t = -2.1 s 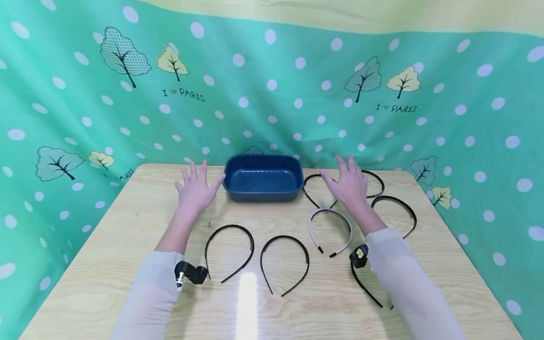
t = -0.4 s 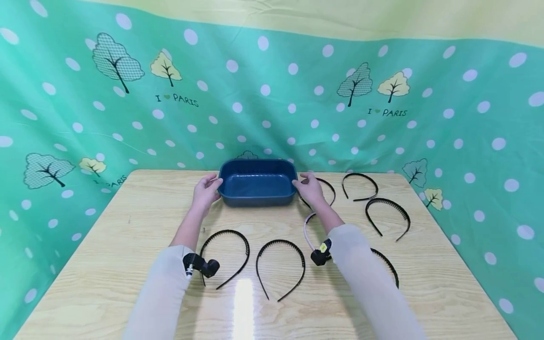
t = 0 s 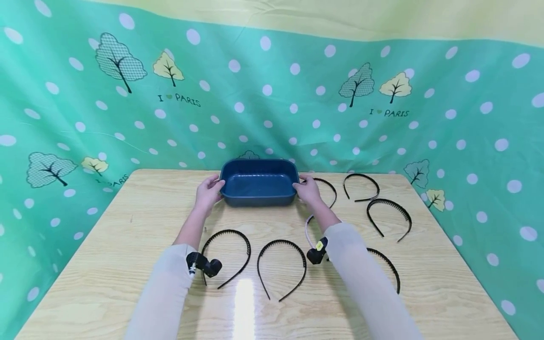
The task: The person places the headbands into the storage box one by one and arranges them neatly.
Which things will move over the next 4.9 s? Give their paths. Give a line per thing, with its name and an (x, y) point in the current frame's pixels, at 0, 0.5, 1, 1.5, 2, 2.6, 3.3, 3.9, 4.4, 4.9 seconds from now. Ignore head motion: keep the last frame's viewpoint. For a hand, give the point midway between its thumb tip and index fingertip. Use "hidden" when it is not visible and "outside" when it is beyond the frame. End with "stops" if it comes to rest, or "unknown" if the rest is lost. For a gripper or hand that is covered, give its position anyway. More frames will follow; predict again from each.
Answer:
dark blue storage box: (259, 182) (260, 183) (261, 185) (262, 192) (262, 197) stops
left hand: (215, 177) (217, 183) (218, 185) (217, 194) (216, 199) (216, 202) (215, 202) (217, 197) stops
right hand: (294, 179) (295, 181) (299, 185) (301, 192) (302, 198) (301, 201) (300, 201) (308, 198) (340, 189) (381, 188)

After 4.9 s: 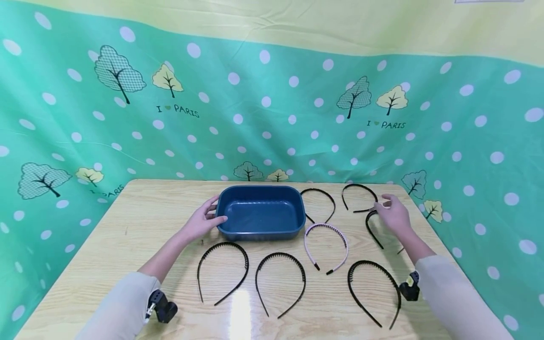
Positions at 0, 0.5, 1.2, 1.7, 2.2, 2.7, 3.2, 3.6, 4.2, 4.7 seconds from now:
black toothed headband: (372, 212) (372, 212) (372, 212) (372, 212) (392, 209) (392, 209) (391, 209) (392, 207) (394, 206) (395, 202)
right hand: (379, 198) (394, 202) (407, 212) (408, 218) (403, 222) (405, 223) (407, 223) (410, 221) (412, 217) (414, 213)

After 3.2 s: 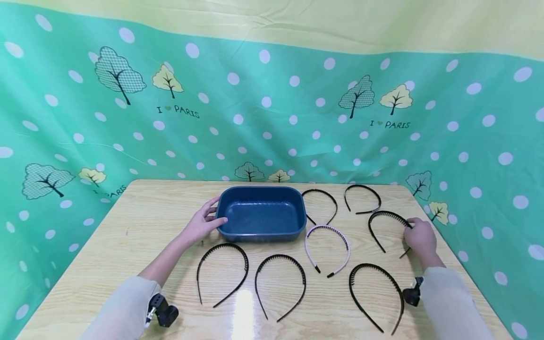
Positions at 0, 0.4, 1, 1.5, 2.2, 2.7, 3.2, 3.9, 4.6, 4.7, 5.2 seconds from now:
black toothed headband: (391, 213) (392, 212) (394, 210) (395, 207) (391, 197) (382, 191) (374, 189) (359, 188) (347, 187) (345, 186) (335, 183)
right hand: (410, 226) (414, 223) (416, 219) (418, 215) (413, 206) (404, 202) (396, 197) (383, 195) (367, 192) (368, 191) (357, 188)

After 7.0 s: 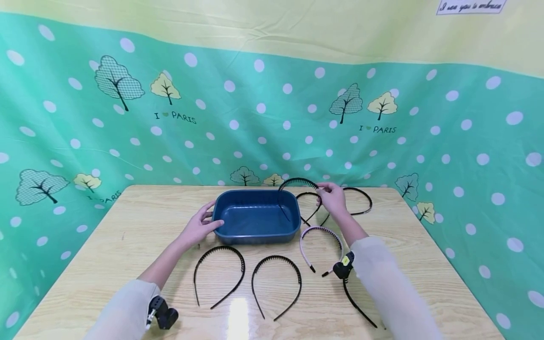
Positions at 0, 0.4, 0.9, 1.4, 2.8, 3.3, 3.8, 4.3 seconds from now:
black toothed headband: (299, 179) (294, 180) (287, 181) (279, 184) (266, 187) (263, 188) (264, 192) (264, 193)
right hand: (315, 187) (309, 187) (301, 189) (294, 191) (281, 195) (278, 196) (276, 198) (272, 200)

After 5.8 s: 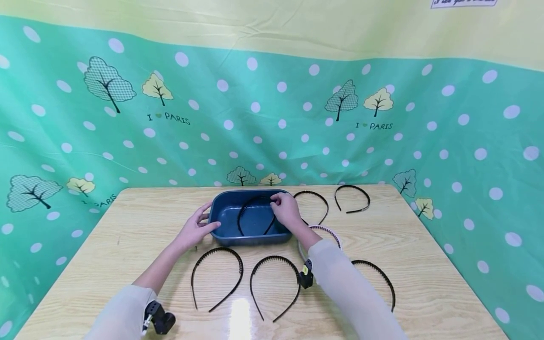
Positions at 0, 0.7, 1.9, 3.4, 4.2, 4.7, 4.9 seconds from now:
right hand: (267, 201) (277, 195) (335, 201) (354, 212) stops

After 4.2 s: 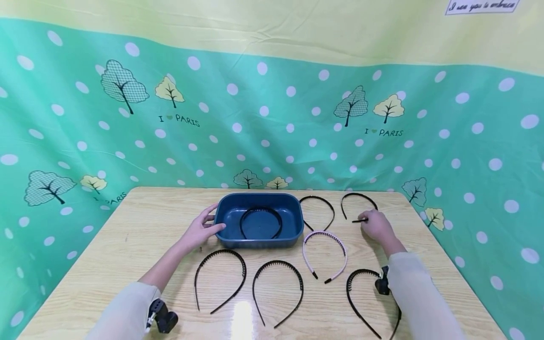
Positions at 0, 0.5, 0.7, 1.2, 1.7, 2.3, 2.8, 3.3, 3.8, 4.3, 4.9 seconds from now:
thin black headband: (360, 194) (361, 195) (361, 194) (364, 193) (360, 190) (356, 188) (353, 186) (349, 184) (345, 184) (340, 183) (336, 183)
right hand: (361, 222) (360, 222) (361, 221) (366, 217) (363, 215) (359, 213) (358, 212) (354, 211) (351, 211) (346, 212) (342, 212)

